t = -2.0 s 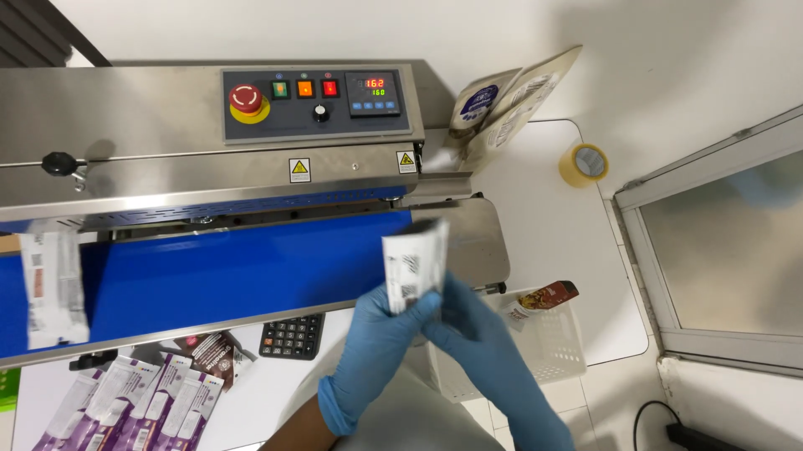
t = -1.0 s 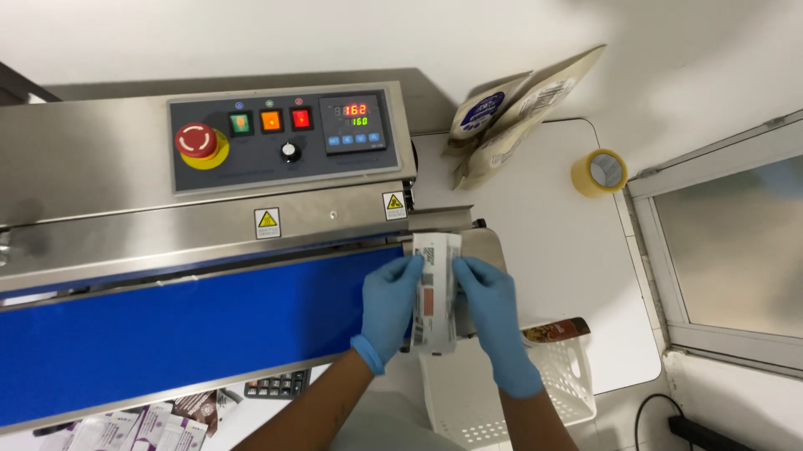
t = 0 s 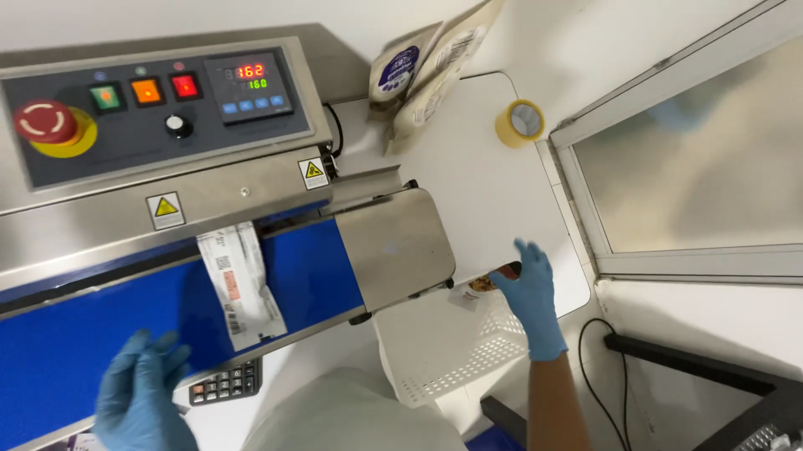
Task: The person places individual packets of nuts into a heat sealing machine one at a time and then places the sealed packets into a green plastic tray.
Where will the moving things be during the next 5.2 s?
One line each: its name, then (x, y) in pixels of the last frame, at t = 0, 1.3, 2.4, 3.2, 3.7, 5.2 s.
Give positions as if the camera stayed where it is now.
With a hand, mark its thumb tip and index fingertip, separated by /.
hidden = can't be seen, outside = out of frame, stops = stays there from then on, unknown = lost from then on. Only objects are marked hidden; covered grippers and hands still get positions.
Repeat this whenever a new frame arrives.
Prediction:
white and brown nut packet: (489, 281) (364, 331) (369, 257) outside stops
white perforated plastic basket: (449, 338) (449, 338) (449, 338) (449, 338) (458, 332) (492, 195)
left hand: (154, 350)/(142, 334) (344, 356)/(340, 323) (339, 215)/(343, 218) (127, 338)/(142, 322) (198, 370)/(216, 355) outside
right hand: (491, 272)/(508, 246) (357, 403)/(348, 362) (364, 215)/(367, 215) (414, 246)/(408, 237) (509, 332)/(533, 320) unknown

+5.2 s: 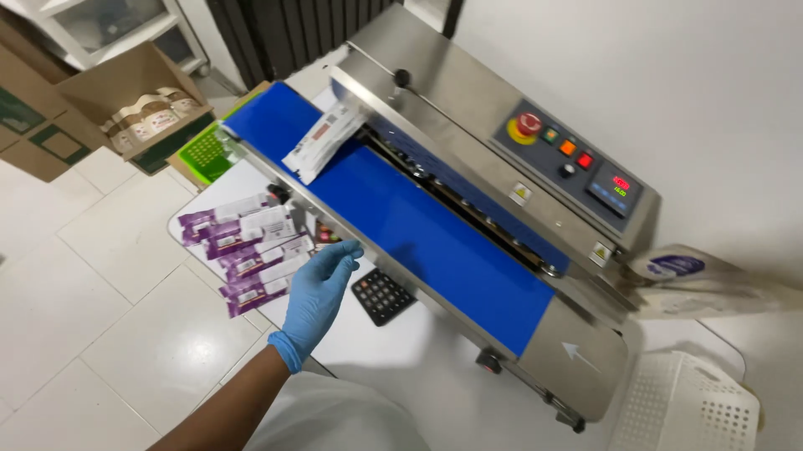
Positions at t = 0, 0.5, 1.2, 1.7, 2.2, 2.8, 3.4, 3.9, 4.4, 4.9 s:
green plastic tray: (211, 152) (211, 152) (211, 152) (211, 152) (211, 152) (254, 149) (218, 136) (108, 182) (243, 388) (355, 361)
left hand: (353, 259)/(361, 244) (191, 194)/(202, 182) (135, 90)/(150, 84) (261, 146)/(273, 122) (215, 148)/(228, 126) (197, 150)/(214, 146) (170, 127)/(166, 142) (83, 162)/(66, 175) (260, 325)/(246, 318) (363, 305)/(354, 304)

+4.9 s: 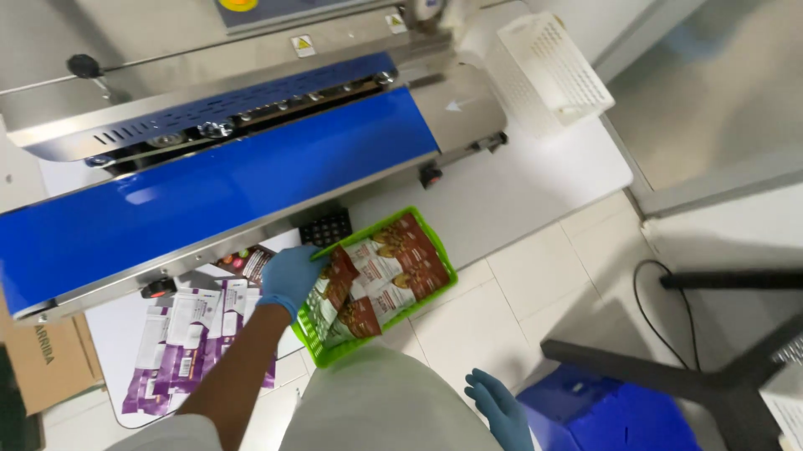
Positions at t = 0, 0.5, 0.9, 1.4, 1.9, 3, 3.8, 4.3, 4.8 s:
green plastic tray: (370, 287) (389, 260) stops
white and brown nut packet: hidden hidden hidden (395, 239) (388, 215) (378, 259) (412, 242) (412, 242) hidden
left hand: (325, 257)/(320, 265) (415, 273)/(382, 240) (432, 257)/(411, 231) (397, 298)/(382, 287) (386, 203)/(374, 202) (365, 248)/(358, 235) (400, 280)/(394, 274) (430, 243)/(389, 262) (379, 287)/(366, 280)
right hand: (477, 387)/(474, 373) (490, 281)/(479, 276) (508, 212)/(494, 204) (401, 251)/(395, 234) (399, 239)/(383, 195) (404, 265)/(388, 259) (452, 230)/(430, 214) (427, 248)/(392, 236) (395, 257)/(378, 251)

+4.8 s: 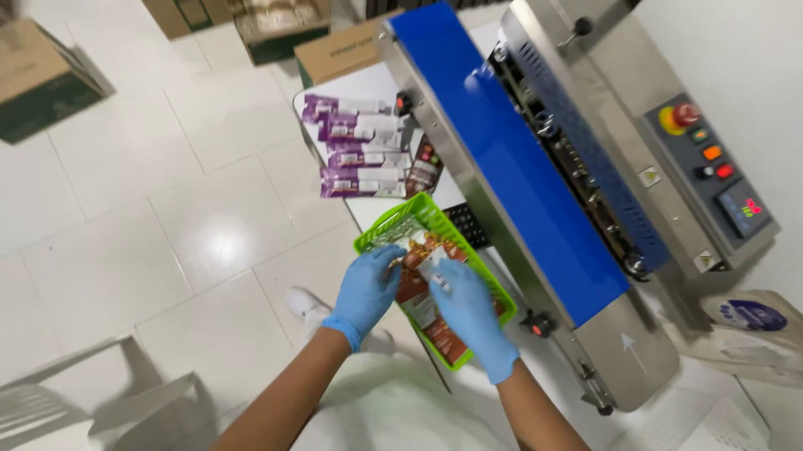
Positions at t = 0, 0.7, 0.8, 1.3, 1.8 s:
white and brown nut packet: (427, 259) (405, 239) (405, 240) (430, 266) (438, 253)
left hand: (400, 267)/(406, 253) (396, 239)/(395, 232) (408, 223)/(393, 231) (438, 247)/(437, 251) (451, 213)/(454, 215)
right hand: (430, 283)/(433, 266) (408, 260)/(417, 244) (406, 259)/(418, 241) (418, 272)/(421, 280) (432, 296)/(429, 304)

